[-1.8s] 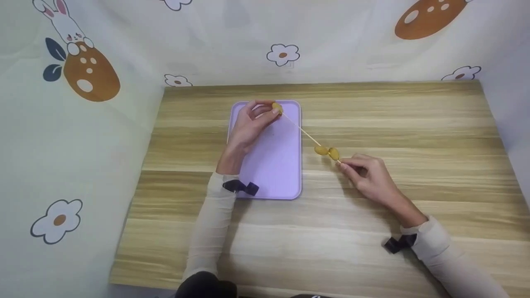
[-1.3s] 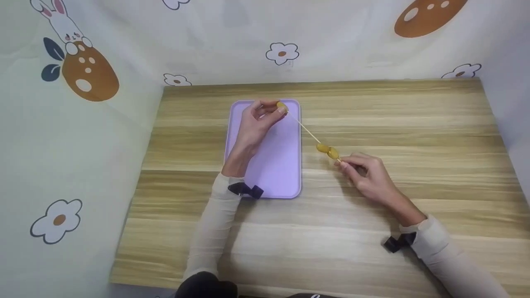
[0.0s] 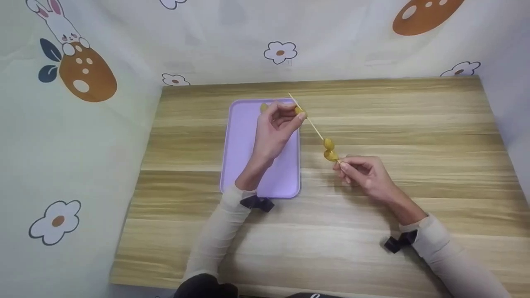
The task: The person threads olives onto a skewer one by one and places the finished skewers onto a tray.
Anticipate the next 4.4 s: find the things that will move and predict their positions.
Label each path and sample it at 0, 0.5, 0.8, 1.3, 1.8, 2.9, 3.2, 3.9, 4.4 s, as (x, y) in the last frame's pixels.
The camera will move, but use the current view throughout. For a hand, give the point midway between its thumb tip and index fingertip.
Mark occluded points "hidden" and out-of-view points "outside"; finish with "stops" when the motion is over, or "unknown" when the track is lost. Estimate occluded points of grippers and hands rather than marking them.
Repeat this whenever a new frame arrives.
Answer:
wooden skewer with olives: (320, 137) (324, 135) (326, 134) (327, 134) (324, 133) (327, 128) (327, 128) (328, 128) (324, 132)
green olive: (299, 111) (307, 117) (312, 121) (317, 127) (318, 131) (323, 126) (322, 126) (323, 126) (319, 130)
green olive: hidden (273, 113) (273, 113) (273, 113) (273, 113) (273, 113) (273, 113) (279, 109) (281, 101)
left hand: (297, 115) (306, 121) (311, 126) (316, 131) (316, 134) (276, 107) (274, 116) (278, 113) (279, 102)

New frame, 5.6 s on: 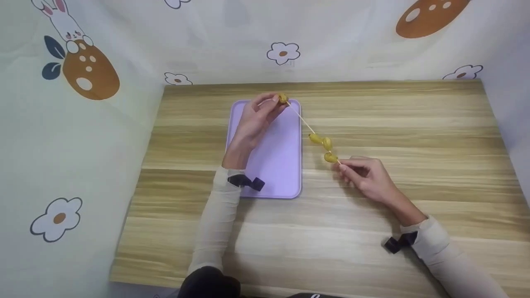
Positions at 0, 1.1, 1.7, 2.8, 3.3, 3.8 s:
green olive: (283, 99) (285, 98) (290, 99) (298, 103) stops
left hand: (277, 100) (280, 102) (285, 101) (293, 106) stops

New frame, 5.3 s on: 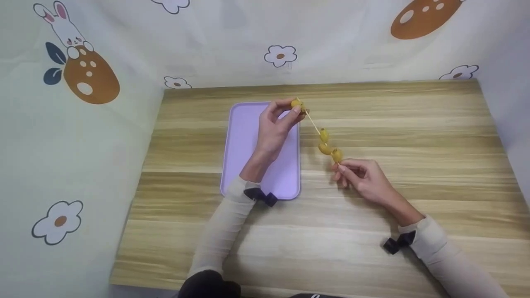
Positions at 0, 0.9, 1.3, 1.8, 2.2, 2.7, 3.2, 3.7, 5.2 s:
wooden skewer with olives: (322, 137) (326, 136) (327, 135) (328, 134) (328, 134) (326, 134) (327, 132) (326, 133) (312, 140)
green olive: (325, 135) (328, 132) (329, 131) (329, 130) (328, 131) (327, 130) (328, 128) (328, 129) (313, 143)
green olive: (297, 105) (308, 114) (311, 118) (314, 120) (314, 121) (313, 120) (314, 119) (313, 119) (305, 129)
left hand: (295, 108) (305, 117) (307, 121) (310, 123) (310, 124) (304, 116) (268, 110) (265, 114) (270, 104)

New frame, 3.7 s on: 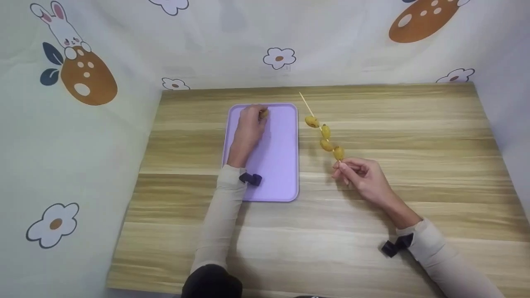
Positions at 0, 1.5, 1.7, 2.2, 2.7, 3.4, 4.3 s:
wooden skewer with olives: (325, 136) (310, 143) (311, 142) (312, 140) (313, 139) (317, 138) (321, 136)
green olive: (326, 132) (311, 145) (311, 144) (312, 143) (313, 141) (316, 140) (319, 138)
green olive: (311, 122) (303, 131) (304, 130) (304, 129) (306, 127) (310, 124) (313, 122)
green olive: (263, 113) (273, 107) (275, 107) (277, 107) (277, 104) (284, 105) (290, 107)
left hand: (264, 116) (268, 106) (270, 106) (271, 107) (273, 104) (279, 107) (286, 109)

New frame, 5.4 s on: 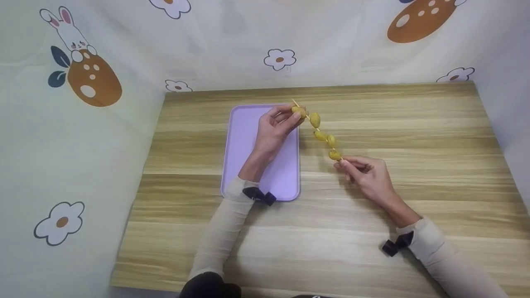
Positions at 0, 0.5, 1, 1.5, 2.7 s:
wooden skewer with olives: (321, 135) (318, 136) (312, 143) (290, 142) (265, 144)
green olive: (320, 136) (317, 138) (310, 140) (286, 138) (262, 137)
green olive: (315, 120) (314, 121) (311, 123) (288, 122) (268, 126)
green olive: (299, 111) (300, 112) (299, 110) (279, 110) (262, 118)
left hand: (294, 115) (296, 115) (296, 111) (264, 112) (224, 131)
right hand: (336, 164) (332, 168) (315, 180) (293, 178) (261, 170)

